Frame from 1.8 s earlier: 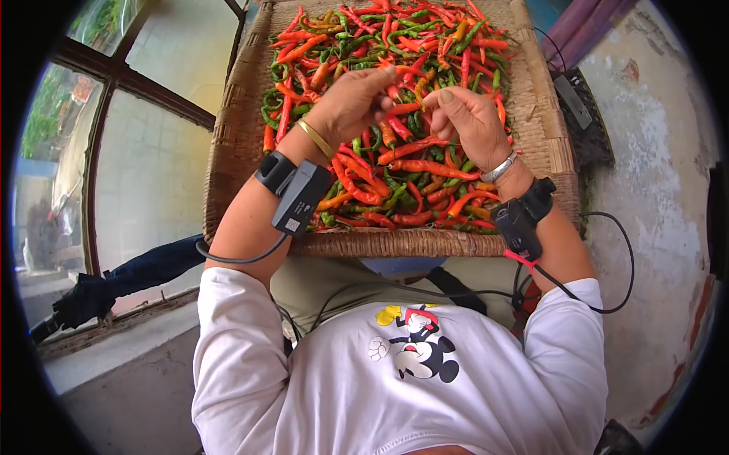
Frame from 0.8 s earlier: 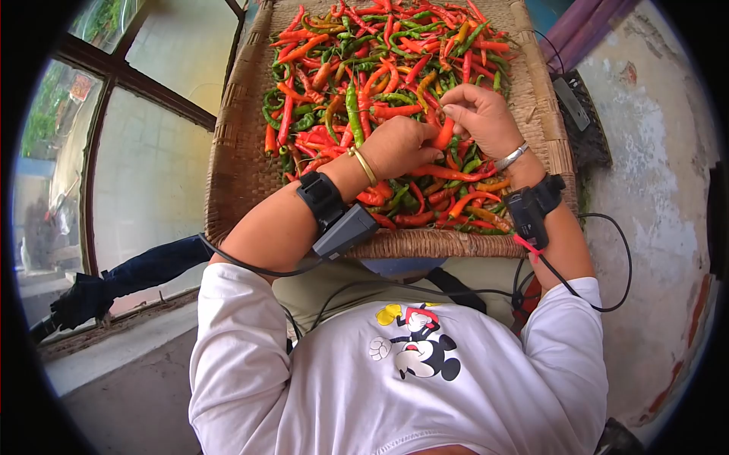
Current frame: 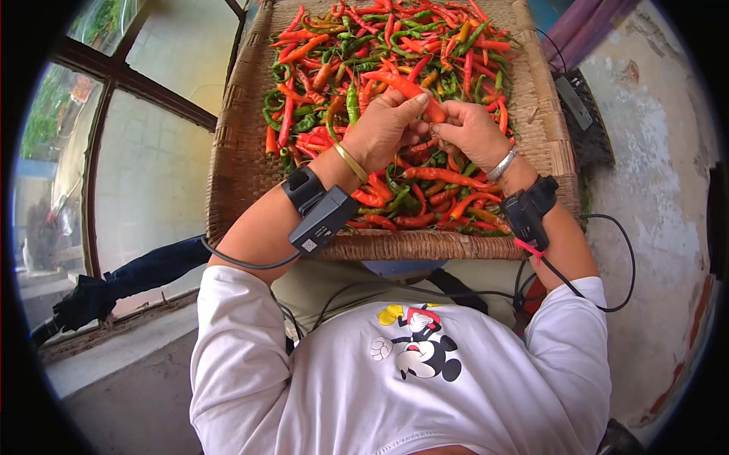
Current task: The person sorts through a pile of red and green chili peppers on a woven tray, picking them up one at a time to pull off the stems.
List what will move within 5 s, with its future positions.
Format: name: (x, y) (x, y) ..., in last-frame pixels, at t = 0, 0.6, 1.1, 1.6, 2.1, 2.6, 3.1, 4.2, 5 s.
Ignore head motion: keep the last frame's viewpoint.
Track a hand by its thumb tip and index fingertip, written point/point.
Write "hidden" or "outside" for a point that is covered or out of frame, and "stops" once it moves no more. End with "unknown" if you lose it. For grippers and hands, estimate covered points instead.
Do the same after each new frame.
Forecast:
long wrinkled red chili: (447, 176) (447, 176) (447, 176) (439, 177) (453, 162) (451, 148) (394, 45) (317, 37) (317, 37)
left hand: (415, 87)/(426, 101) (409, 123)/(417, 110) (400, 132)/(406, 123) (389, 120)/(397, 108) (411, 129)/(416, 115) (423, 94)/(429, 109) (349, 37)/(363, 47) (450, 152)/(455, 139) (452, 129)/(438, 137)
right hand: (432, 126)/(432, 129) (430, 140)/(434, 140) (444, 140)/(449, 133) (431, 180)/(431, 167) (435, 152)/(437, 140) (429, 136)/(429, 133) (450, 97)/(447, 113) (458, 133)/(460, 129) (446, 103)/(436, 109)

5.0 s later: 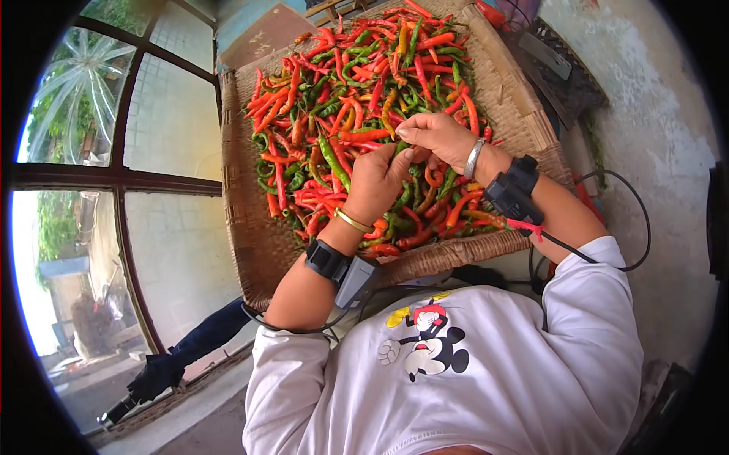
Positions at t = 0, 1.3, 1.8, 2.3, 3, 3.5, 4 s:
small red chili: hidden (389, 151) (405, 150) (400, 169) hidden hidden hidden
left hand: (412, 153)/(405, 162) (378, 137)/(389, 132) (416, 164)/(406, 157) (390, 141)/(404, 145) (401, 170)/(399, 149) (389, 145)/(384, 127) (407, 158)/(396, 144)
right hand: (400, 129)/(397, 134) (395, 140)/(405, 167) (412, 107)/(408, 128) (412, 115)/(401, 115) (412, 172)/(415, 161) (405, 134)/(408, 146) (408, 117)/(409, 125)

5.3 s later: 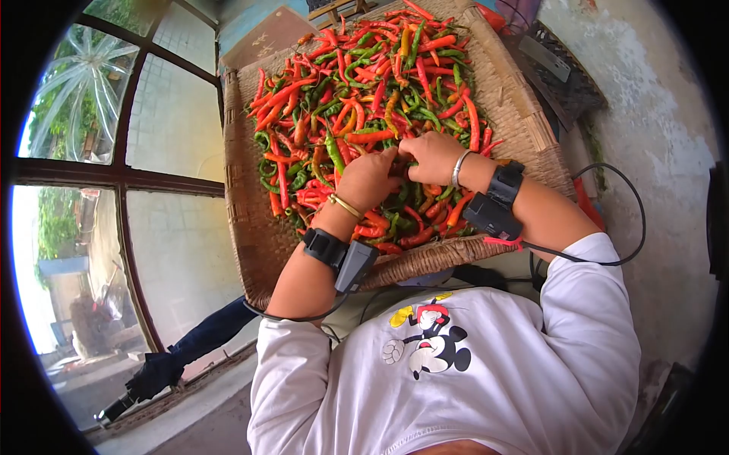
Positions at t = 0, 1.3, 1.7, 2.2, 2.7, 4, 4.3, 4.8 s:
dark green chili: hidden (399, 144) (289, 102) (296, 106) stops
brownish orange chili: hidden hidden (395, 172) (401, 132) (360, 101) hidden hidden hidden
curled orange chili: (432, 175) (432, 175) (432, 175) (432, 175) (432, 175) hidden hidden (424, 193)
left hand: (397, 177)/(397, 159) (391, 138)/(395, 133) (271, 106)/(285, 101) (413, 167)/(408, 162) (370, 125)/(391, 124) (347, 115)/(354, 112) (401, 175)/(399, 169) (404, 182)/(410, 171)
right hand: (416, 171)/(411, 156) (408, 120)/(408, 129) (408, 134)/(412, 142) (424, 96)/(416, 104) (396, 140)/(385, 132) (417, 184)/(407, 166) (429, 182)/(423, 175) (435, 193)/(427, 191)

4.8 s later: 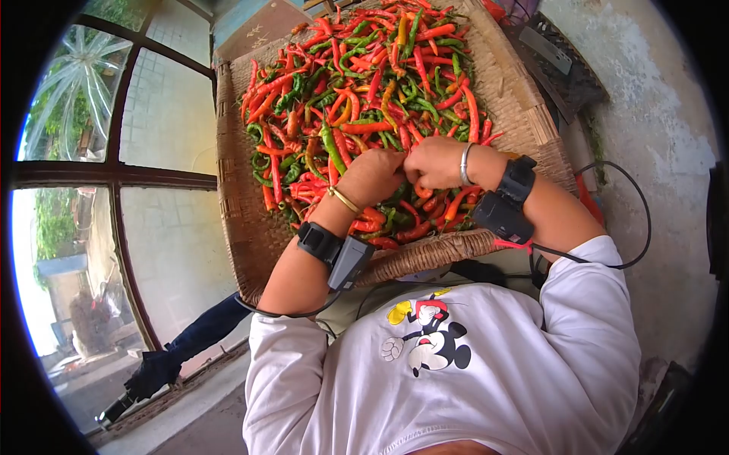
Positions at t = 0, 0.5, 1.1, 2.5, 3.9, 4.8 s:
curled orange chili: (421, 188) (408, 143) (399, 131) (272, 90) stops
left hand: (400, 175)/(406, 163) (396, 140)/(409, 147) (388, 135)/(394, 142) (392, 185)/(386, 171) (352, 107)/(364, 105) (394, 176)/(389, 166)
right hand: (432, 186)/(424, 184) (413, 132)/(407, 128) (399, 149)/(391, 134) (420, 176)/(410, 170) (389, 150)/(400, 159) (419, 177)/(405, 176)

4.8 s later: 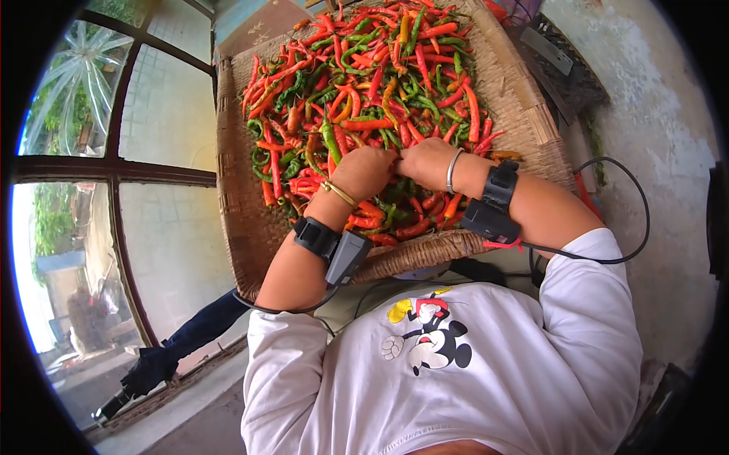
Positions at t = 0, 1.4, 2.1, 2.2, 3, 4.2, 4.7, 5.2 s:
left hand: (394, 173)/(389, 163) (393, 138)/(400, 143) (397, 173)/(397, 163) (393, 178)/(391, 167) (392, 181)/(392, 163) (390, 137)/(390, 132) (280, 96)/(314, 91) (398, 168)/(401, 159)
right hand: (419, 175)/(405, 173) (420, 86)/(402, 100) (424, 186)/(423, 178) (426, 187)/(423, 181) (428, 172)/(428, 172) (402, 128)/(399, 128) (407, 168)/(405, 157) (428, 189)/(426, 181)

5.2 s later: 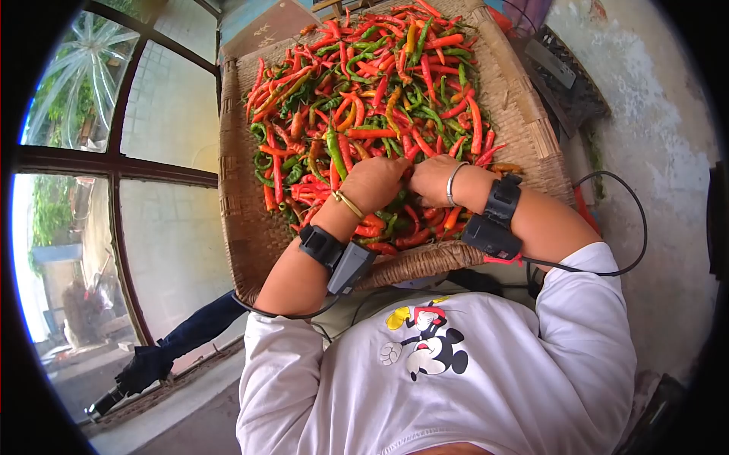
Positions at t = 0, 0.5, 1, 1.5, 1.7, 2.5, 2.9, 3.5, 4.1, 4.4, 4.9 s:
yellow-orange chili: hidden hidden hidden (388, 143) (348, 110) (277, 98) stops
glossy crimson chili: (406, 161) (406, 161) (406, 161) (406, 161) (406, 161) (406, 161) (406, 161) (398, 152) (392, 145) (402, 134) (254, 85)
left hand: (400, 178)/(403, 169) (384, 185)/(384, 179) (393, 163)/(399, 158) (387, 156)/(386, 138) (355, 119)/(350, 106) (398, 189)/(399, 169) (395, 191)/(406, 175) (404, 160)/(407, 151) (370, 123)/(384, 121) (386, 135)/(394, 127) (320, 96)/(329, 96)
right hand: (429, 200)/(427, 192) (433, 198)/(429, 192) (395, 168)/(401, 161) (402, 130)/(409, 149) (419, 101)/(409, 123) (418, 197)/(417, 186) (421, 198)/(425, 189) (407, 162)/(411, 150) (395, 152)/(400, 158) (410, 115)/(407, 139) (408, 133)/(402, 132)

